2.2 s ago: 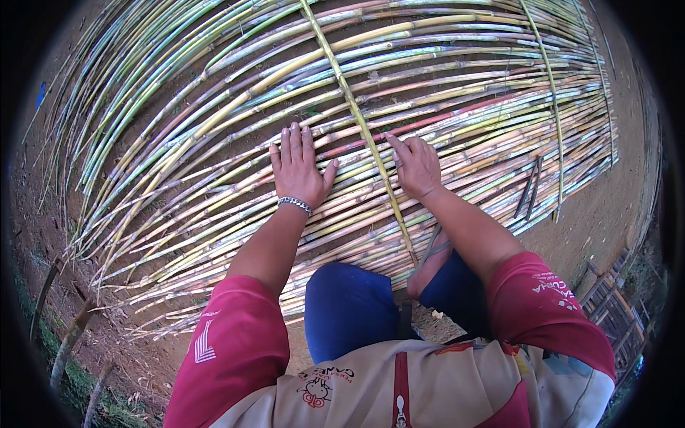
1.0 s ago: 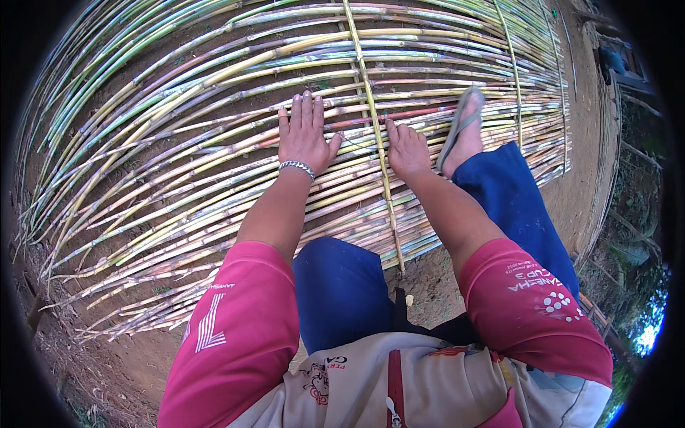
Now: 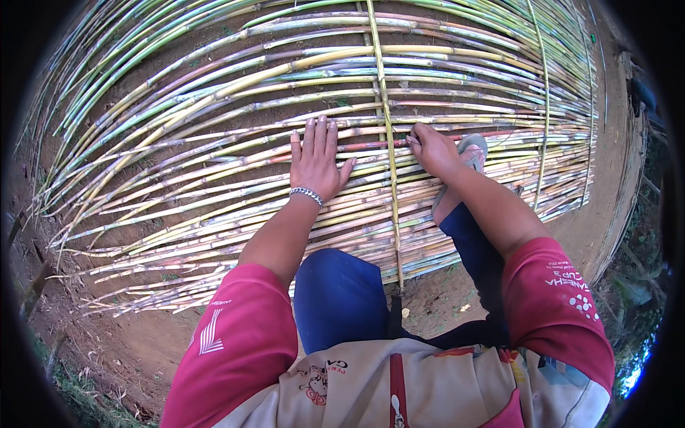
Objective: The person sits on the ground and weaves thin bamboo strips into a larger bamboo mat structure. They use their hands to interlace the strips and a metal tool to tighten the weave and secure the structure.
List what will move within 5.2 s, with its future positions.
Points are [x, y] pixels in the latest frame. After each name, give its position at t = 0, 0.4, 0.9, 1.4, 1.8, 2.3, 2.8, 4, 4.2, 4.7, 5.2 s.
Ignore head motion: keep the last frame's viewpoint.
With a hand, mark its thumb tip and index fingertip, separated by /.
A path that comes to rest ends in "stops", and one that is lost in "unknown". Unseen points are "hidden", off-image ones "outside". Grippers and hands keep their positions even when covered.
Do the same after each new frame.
thin metal tie wire: [402, 131] [396, 151] [388, 156] [389, 157] [394, 156] [390, 149] [391, 142] [395, 143] [401, 150] [412, 146] [423, 142]
right hand: [409, 140]/[415, 136] [398, 167]/[395, 154] [395, 167]/[389, 155] [394, 162]/[392, 152] [398, 170]/[392, 154] [393, 168]/[391, 153] [395, 164]/[395, 149] [405, 160]/[405, 148] [409, 162]/[408, 151] [402, 165]/[402, 157] [404, 162]/[396, 155]

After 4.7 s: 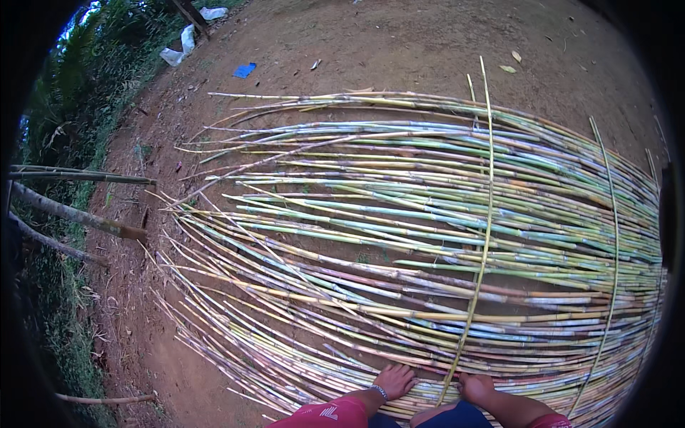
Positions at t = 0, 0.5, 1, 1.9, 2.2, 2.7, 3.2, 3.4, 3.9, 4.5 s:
thin metal tie wire: [469, 380] [478, 378] [487, 377] outside [489, 413] [486, 419] [482, 420] [484, 415] [488, 400] [493, 394]
left hand: [417, 383]/[410, 377] [415, 381]/[410, 377] [401, 380]/[405, 376] [396, 379]/[403, 376] [396, 378]/[403, 374] [400, 377]/[405, 374] [399, 380]/[408, 376] [398, 378]/[409, 370] [402, 384]/[412, 371] [400, 377]/[407, 371]
right hand: [458, 389]/[462, 383] [459, 389]/[458, 381] [488, 391]/[491, 382] [493, 427]/outside [484, 416]/[489, 418] [482, 422]/[486, 424] [478, 421]/[482, 424] [480, 416]/[484, 419] [489, 404]/[489, 401] [494, 402]/[496, 391]

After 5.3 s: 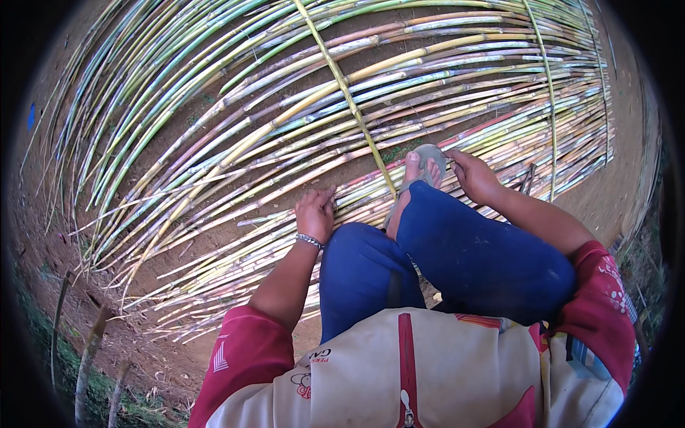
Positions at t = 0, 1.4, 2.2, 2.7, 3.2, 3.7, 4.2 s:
thin metal tie wire: [446, 157] [397, 196] [411, 150] [405, 149] [400, 148] [394, 152] [391, 154]
left hand: [329, 200]/[335, 190] [389, 206]/[388, 208] [370, 175]/[367, 163] [360, 135]/[359, 130] [368, 170]/[369, 160] [380, 171]/[377, 155] [370, 172]/[370, 154]
right hand: [454, 167]/[446, 153] [413, 194]/[407, 191] [418, 150]/[412, 149] [415, 151]/[413, 151] [410, 152]/[409, 152] [406, 157]/[404, 156] [399, 156]/[399, 156]

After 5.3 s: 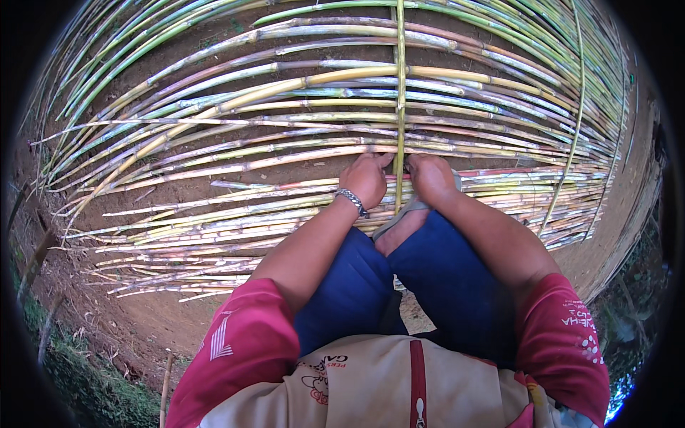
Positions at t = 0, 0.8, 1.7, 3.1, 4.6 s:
thin metal tie wire: [406, 165] [406, 163] [439, 212] [410, 243] [414, 203]
left hand: [378, 171]/[388, 160] [375, 172]/[376, 156] [429, 211]/[430, 220] [400, 251]/[403, 251] [401, 207]/[404, 204]
right hand: [414, 169]/[414, 170] [417, 170]/[415, 169] [451, 218]/[453, 213] [425, 245]/[415, 235] [432, 211]/[427, 207]

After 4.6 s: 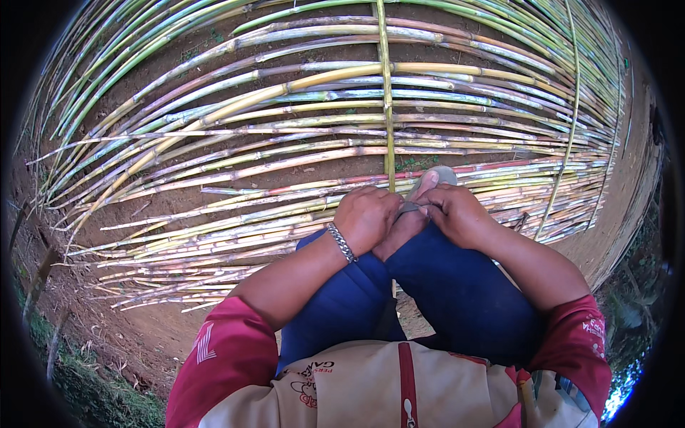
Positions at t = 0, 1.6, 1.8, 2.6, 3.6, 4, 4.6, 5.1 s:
thin metal tie wire: [408, 204] [413, 163] [411, 164] [409, 166] [405, 165] stops
left hand: [394, 210]/[397, 206] [375, 178]/[376, 161] [376, 179]/[376, 161] [377, 179]/[382, 156] stops
right hand: [426, 212]/[421, 207] [421, 165]/[423, 165] [419, 166]/[422, 168] [410, 163]/[409, 164] [406, 165]/[405, 163] [408, 165]/[405, 157] [407, 167]/[405, 162] [400, 166]/[400, 161]

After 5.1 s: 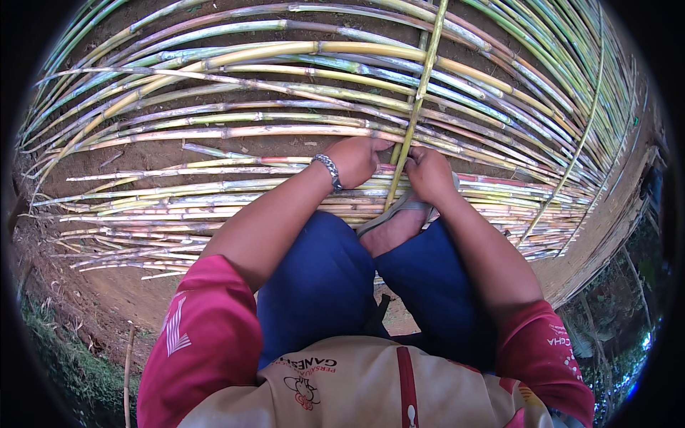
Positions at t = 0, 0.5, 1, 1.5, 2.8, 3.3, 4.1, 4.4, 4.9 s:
thin metal tie wire: [408, 158] [406, 157] [407, 156] [390, 160] [405, 162] [412, 177] [430, 204] [460, 237] [416, 279]
left hand: [376, 163]/[387, 147] [375, 164]/[387, 146] [374, 164]/[387, 142] [387, 171]/[400, 152] [374, 164]/[383, 148] [397, 189]/[399, 179] [408, 223]/[407, 211] [453, 251]/[452, 244] [382, 289]/[385, 296]
right hand: [405, 160]/[403, 154] [408, 162]/[409, 160] [408, 162]/[411, 159] [406, 158]/[405, 160] [419, 163]/[420, 168] [424, 169]/[427, 173] [490, 186]/[490, 186] [464, 257]/[467, 249] [443, 288]/[443, 277]

